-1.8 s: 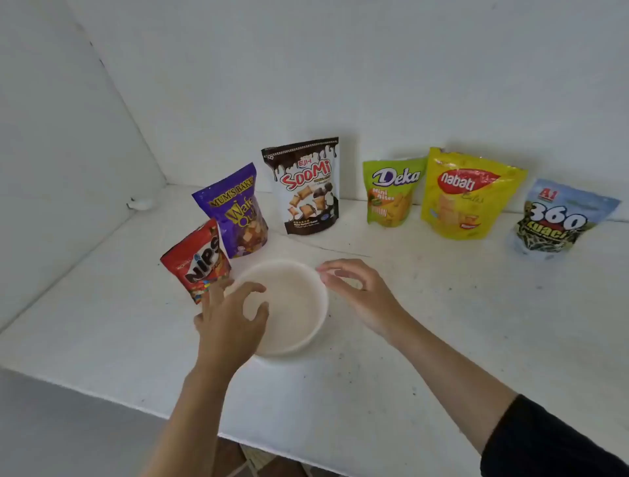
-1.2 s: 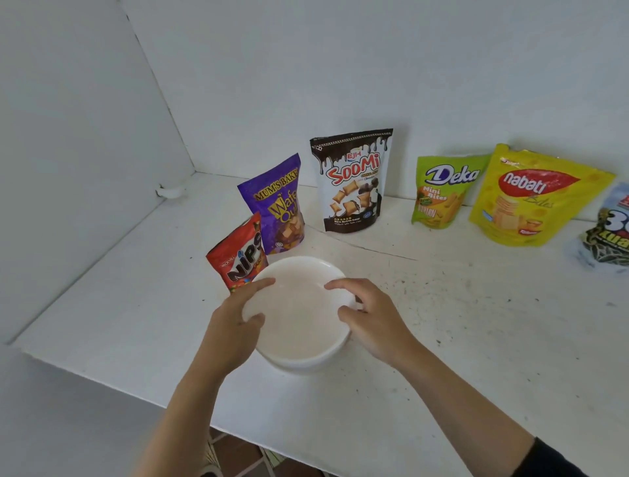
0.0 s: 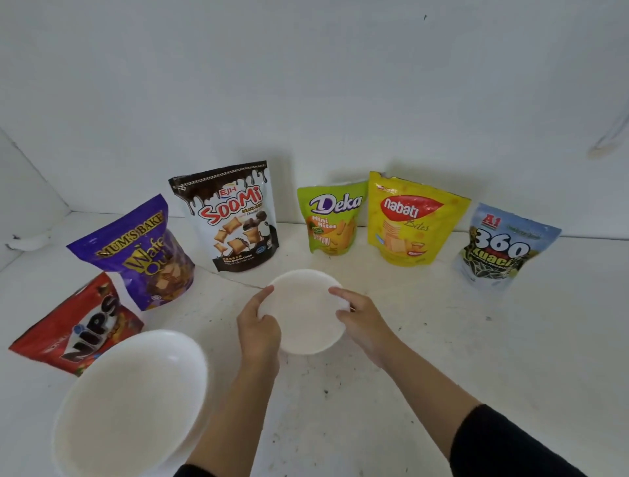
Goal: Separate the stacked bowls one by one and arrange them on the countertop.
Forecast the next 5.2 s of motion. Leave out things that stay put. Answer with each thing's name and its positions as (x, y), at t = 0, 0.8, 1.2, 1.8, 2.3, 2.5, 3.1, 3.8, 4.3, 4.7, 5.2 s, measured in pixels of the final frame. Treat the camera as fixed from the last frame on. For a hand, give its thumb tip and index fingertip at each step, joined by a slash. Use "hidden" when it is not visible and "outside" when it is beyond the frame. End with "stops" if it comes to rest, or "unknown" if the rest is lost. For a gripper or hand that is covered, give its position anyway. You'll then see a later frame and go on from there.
shallow white bowl: (133, 401) (133, 401) (133, 401) (139, 400) (157, 349) (249, 320) (433, 320) (377, 309) (382, 314) stops
left hand: (267, 328)/(272, 287) (241, 292)/(250, 274) (104, 378)/(111, 359) (82, 433)/(100, 381) (84, 359)/(103, 309) (184, 320)/(193, 275) (386, 333)/(392, 300) (342, 322)/(341, 295) (355, 331)/(346, 313) (171, 342)/(173, 333) (90, 417)/(82, 406)
right hand: (341, 315)/(329, 290) (294, 285)/(283, 274) (177, 363)/(168, 355) (204, 384)/(178, 361) (233, 334)/(194, 301) (316, 314)/(286, 269) (478, 331)/(464, 296) (415, 319)/(401, 285) (401, 305)/(393, 286) (247, 325)/(238, 316) (183, 389)/(177, 359)

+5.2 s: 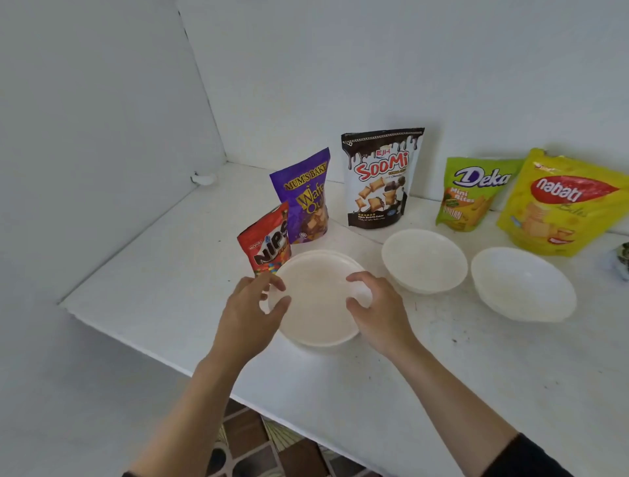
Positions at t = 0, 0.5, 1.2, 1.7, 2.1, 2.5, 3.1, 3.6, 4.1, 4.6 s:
shallow white bowl: (316, 297) (349, 260) outside outside outside stops
left hand: (290, 297)/(286, 288) (304, 266)/(315, 244) (568, 271)/(593, 246) (625, 330)/outside (590, 319)/(603, 292) outside (480, 244)/(492, 237) (288, 303)/(289, 285) (279, 314)/(285, 279) (266, 304)/(281, 280)
right hand: (349, 298)/(344, 276) (397, 268)/(382, 233) outside outside outside outside (537, 261)/(532, 254) (346, 301)/(344, 283) (366, 308)/(352, 281) (366, 294)/(348, 262)

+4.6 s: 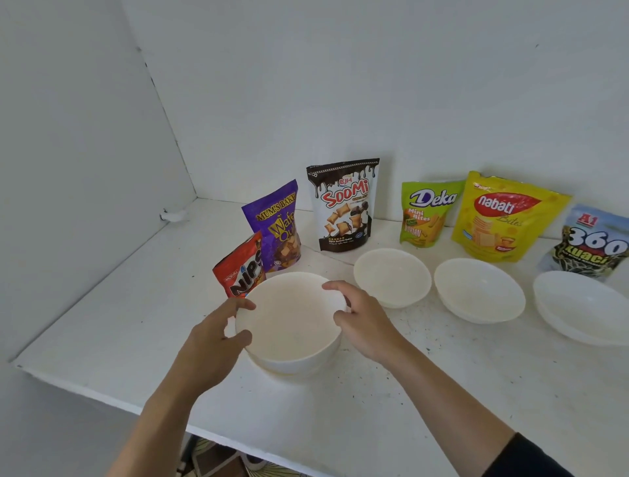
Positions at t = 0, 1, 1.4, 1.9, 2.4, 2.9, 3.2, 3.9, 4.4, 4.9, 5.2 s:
deep white bowl: (291, 320) (411, 352) stops
deep white bowl: (290, 375) (290, 375) (290, 375) (290, 375) (289, 330) (284, 324) (302, 294) (544, 323) (528, 364) (516, 370) (516, 370)
left hand: (246, 333)/(258, 307) (367, 365)/(380, 319) (393, 342)/(395, 305) (323, 286)/(330, 279) (260, 340)/(258, 320) (241, 336)/(251, 309) (253, 303)/(267, 273) (456, 316)/(479, 284) (460, 354)/(467, 321) (462, 332)/(471, 312) (401, 288)/(409, 275)
right hand: (341, 313)/(322, 284) (463, 362)/(442, 323) (447, 340)/(439, 317) (378, 287)/(376, 287) (325, 313)/(315, 297) (330, 306)/(310, 293) (357, 276)/(334, 261) (576, 308)/(557, 283) (571, 362)/(548, 337) (540, 333)/(530, 313) (457, 287)/(447, 272)

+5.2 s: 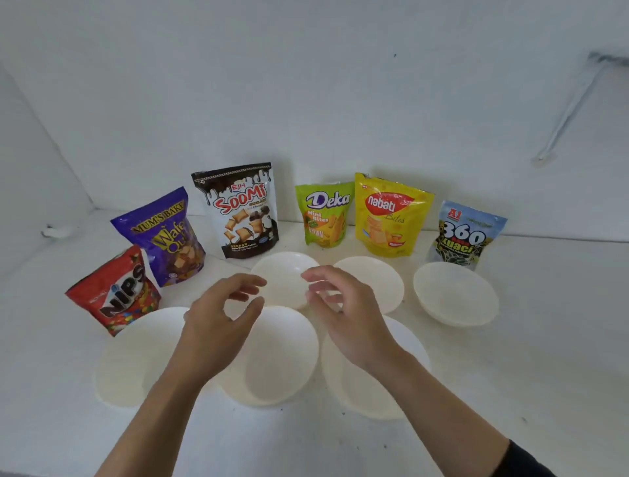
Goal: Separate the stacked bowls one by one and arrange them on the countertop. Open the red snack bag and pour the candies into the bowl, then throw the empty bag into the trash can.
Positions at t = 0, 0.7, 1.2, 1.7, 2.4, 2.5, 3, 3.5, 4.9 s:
deep white bowl: (145, 356) (152, 358) (155, 321) (305, 276) (485, 348) (482, 360) (477, 372) stops
red Nips snack bag: (116, 292) (116, 292) (116, 292) (116, 292) (116, 292) (116, 292) (116, 292) (116, 292) (159, 317)
left hand: (261, 296)/(266, 283) (125, 372)/(123, 354) (106, 338)/(116, 308) (253, 278)/(269, 254) (453, 348)/(457, 316) (452, 358)/(454, 325) (454, 355)/(455, 331) (332, 263)/(333, 262) (103, 294)/(108, 288)
right hand: (309, 291)/(301, 277) (174, 339)/(175, 327) (210, 286)/(190, 268) (358, 266)/(329, 229) (551, 352)/(514, 310) (550, 363)/(512, 322) (518, 352)/(504, 325) (401, 271)/(396, 265) (151, 279)/(141, 276)

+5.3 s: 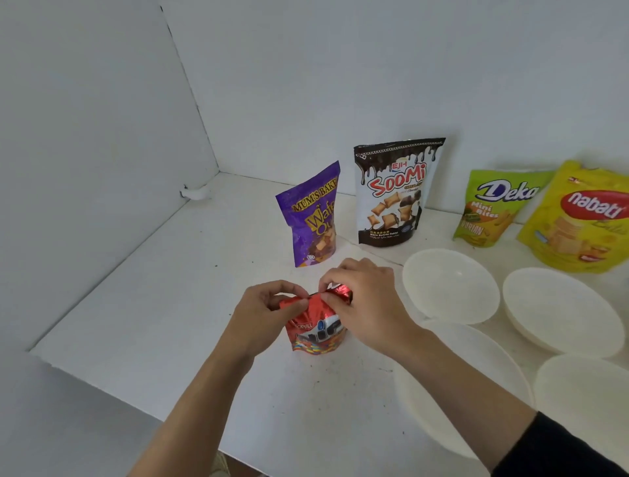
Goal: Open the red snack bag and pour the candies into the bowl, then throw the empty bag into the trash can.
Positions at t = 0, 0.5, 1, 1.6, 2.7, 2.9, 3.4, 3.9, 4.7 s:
red Nips snack bag: (316, 323) (312, 325) (311, 331) (317, 327) (332, 308) (346, 264) (382, 219) (399, 231) (402, 245)
left hand: (303, 299)/(307, 299) (299, 298)/(301, 298) (303, 288)/(305, 300) (295, 288)/(298, 291) (326, 271)/(322, 246) (338, 276)/(322, 231) (365, 254)/(355, 225) (372, 228)/(369, 210) (390, 231)/(392, 215)
right hand: (317, 290)/(316, 285) (309, 296)/(303, 287) (307, 300)/(307, 299) (319, 308)/(322, 307) (335, 281)/(338, 275) (357, 229)/(363, 229) (427, 173)/(428, 179) (469, 203)/(480, 182) (463, 228)/(473, 217)

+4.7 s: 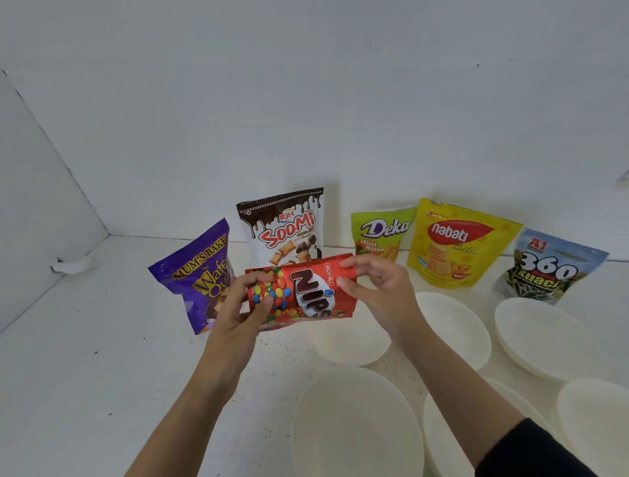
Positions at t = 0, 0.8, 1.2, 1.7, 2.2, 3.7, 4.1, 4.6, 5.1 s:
red Nips snack bag: (302, 292) (304, 285) (305, 292) (305, 271) (306, 276) (334, 260) (327, 230) (322, 249) (305, 313)
colorful candies: hidden hidden hidden (361, 339) (346, 335) (350, 338) stops
left hand: (269, 290)/(267, 275) (271, 272)/(272, 256) (276, 272)/(278, 258) (275, 255)/(279, 237) (280, 260)/(284, 240) (323, 239)/(339, 209) (311, 206)/(313, 184) (293, 247)/(275, 208) (291, 331)/(287, 290)
right hand: (339, 275)/(344, 265) (338, 279)/(344, 271) (338, 286)/(344, 280) (342, 266)/(347, 261) (341, 276)/(347, 271) (359, 282)/(371, 280) (357, 259)/(370, 255) (357, 257)/(372, 251) (338, 264)/(339, 258)

